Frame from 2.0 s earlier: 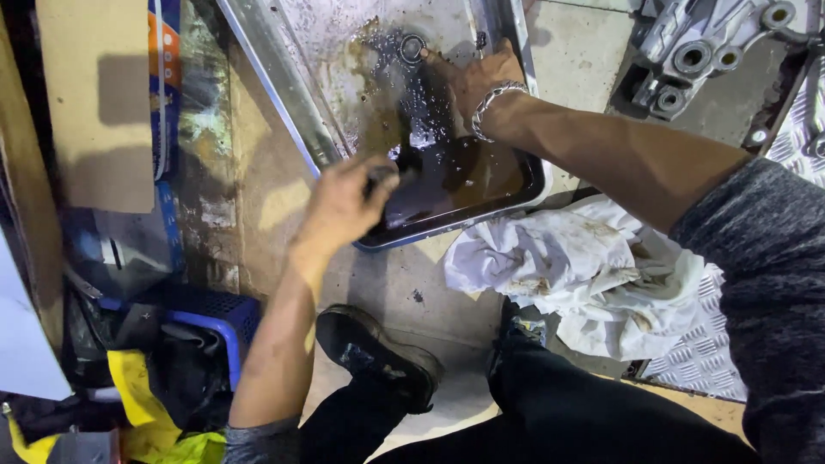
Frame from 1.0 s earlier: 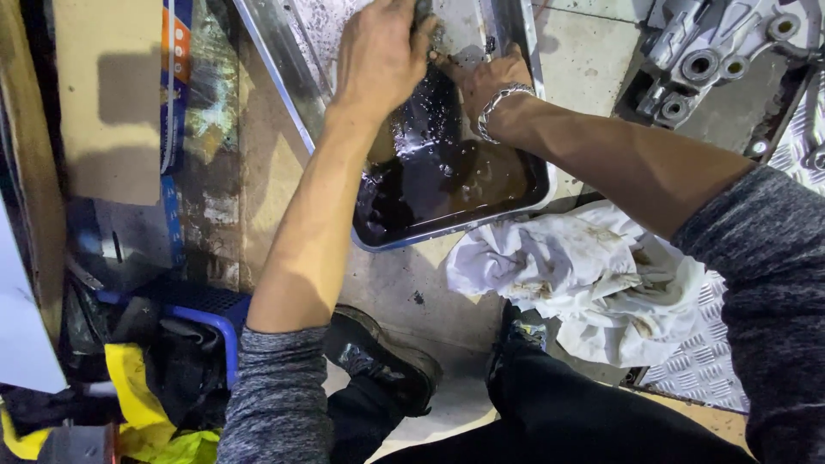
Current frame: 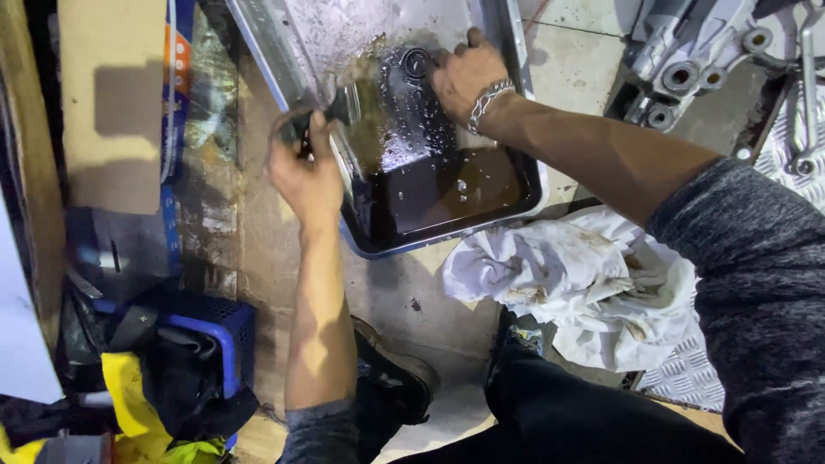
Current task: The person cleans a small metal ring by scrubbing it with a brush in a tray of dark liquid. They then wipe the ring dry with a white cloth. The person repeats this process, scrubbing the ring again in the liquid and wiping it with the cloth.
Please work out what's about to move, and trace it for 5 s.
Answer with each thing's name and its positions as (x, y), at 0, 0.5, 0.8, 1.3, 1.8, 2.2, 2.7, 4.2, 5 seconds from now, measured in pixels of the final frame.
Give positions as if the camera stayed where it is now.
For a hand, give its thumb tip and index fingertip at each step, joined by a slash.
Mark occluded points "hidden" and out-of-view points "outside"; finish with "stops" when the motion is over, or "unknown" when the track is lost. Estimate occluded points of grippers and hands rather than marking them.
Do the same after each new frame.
small metal ring: (414, 63) (410, 62) (419, 61) (454, 161) hidden hidden hidden (413, 91) (428, 115)
black-handled paintbrush: (327, 115) (333, 201) (329, 204) (347, 206) (414, 189) (414, 189) (422, 181) (369, 232) (369, 232)
left hand: (317, 116)/(310, 108) (311, 203)/(311, 203) (312, 206)/(313, 207) (333, 208)/(332, 207) (419, 187)/(416, 182) (423, 192)/(418, 184) (424, 180)/(422, 178) (406, 112)/(408, 105) (431, 140)/(426, 124)
right hand: (450, 84)/(451, 77) (423, 64)/(428, 49) (434, 64)/(452, 72) (473, 147)/(477, 147) (488, 155)/(500, 149) (488, 152)/(496, 150) (484, 159)/(481, 142) (534, 198)/(530, 186) (597, 370)/(613, 369)

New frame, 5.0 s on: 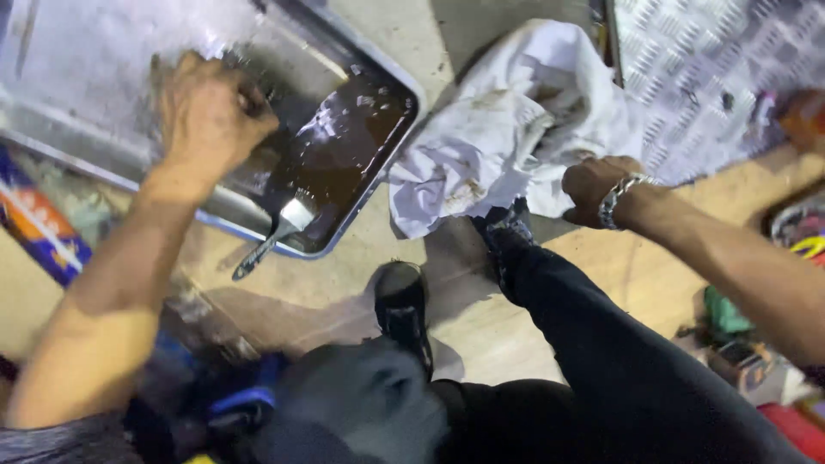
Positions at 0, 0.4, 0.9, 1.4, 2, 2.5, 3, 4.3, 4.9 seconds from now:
small metal ring: (251, 101) (246, 110) (238, 158) (275, 163) (297, 189) (390, 163) (396, 179) (447, 184) (451, 216)
stained white cloth: (516, 131) (516, 131) (559, 152) (526, 153) (511, 146) hidden hidden (698, 209) (576, 182)
left hand: (273, 122)/(253, 111) (270, 125)/(258, 121) (270, 165)/(255, 154) (301, 171)/(288, 162) (316, 195)/(310, 188) (414, 172)/(404, 164) (420, 192)/(409, 179) (437, 204)/(435, 201) (453, 216)/(453, 206)
right hand: (568, 217)/(585, 205) (589, 200)/(606, 195) (729, 175)/(760, 170) (526, 246)/(525, 222) (564, 206)/(559, 194) unknown

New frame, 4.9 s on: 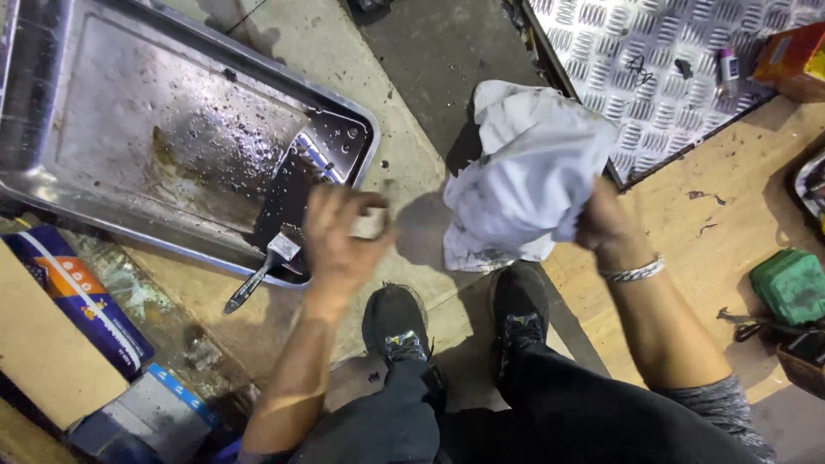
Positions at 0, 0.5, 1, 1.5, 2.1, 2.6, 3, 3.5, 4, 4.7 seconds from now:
small metal ring: (385, 217) hidden hidden hidden hidden hidden hidden hidden hidden (464, 206)
left hand: (389, 217)/(384, 206) (459, 169)/(480, 167) (462, 220)/(464, 198) (462, 213)/(459, 211) (463, 212)/(451, 208) (464, 217)/(451, 212) (449, 216)/(460, 208) (455, 215)/(455, 209) (451, 223)/(448, 212) (445, 210)/(453, 203)
right hand: (540, 171)/(527, 179) (492, 206)/(490, 199) (493, 206)/(493, 213) (473, 220)/(482, 226) (469, 211)/(473, 219) (472, 209)/(465, 216) (480, 208)/(478, 217) (469, 220)/(472, 211) stops

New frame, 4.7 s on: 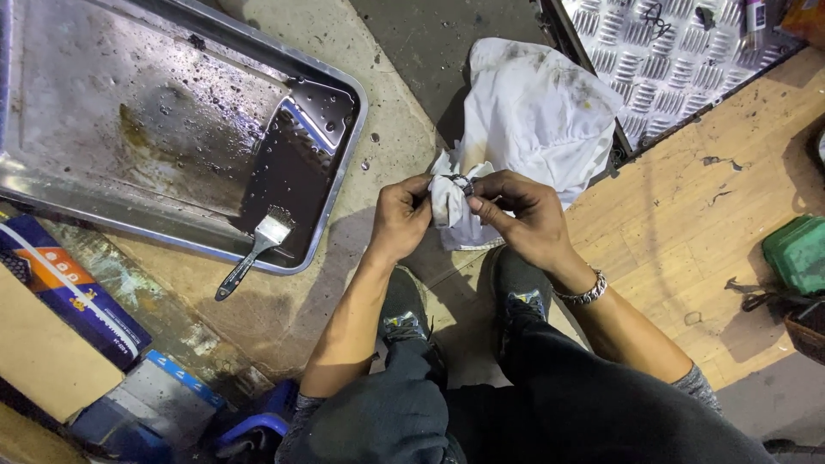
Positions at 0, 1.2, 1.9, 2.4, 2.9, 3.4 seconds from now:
small metal ring: (463, 184) (466, 200) (465, 202) (475, 196) hidden hidden
left hand: (443, 189)/(451, 181) (461, 203)/(451, 187) (457, 204)/(446, 195) (406, 176)/(402, 168) (459, 210)/(451, 201) (453, 200)/(452, 194)

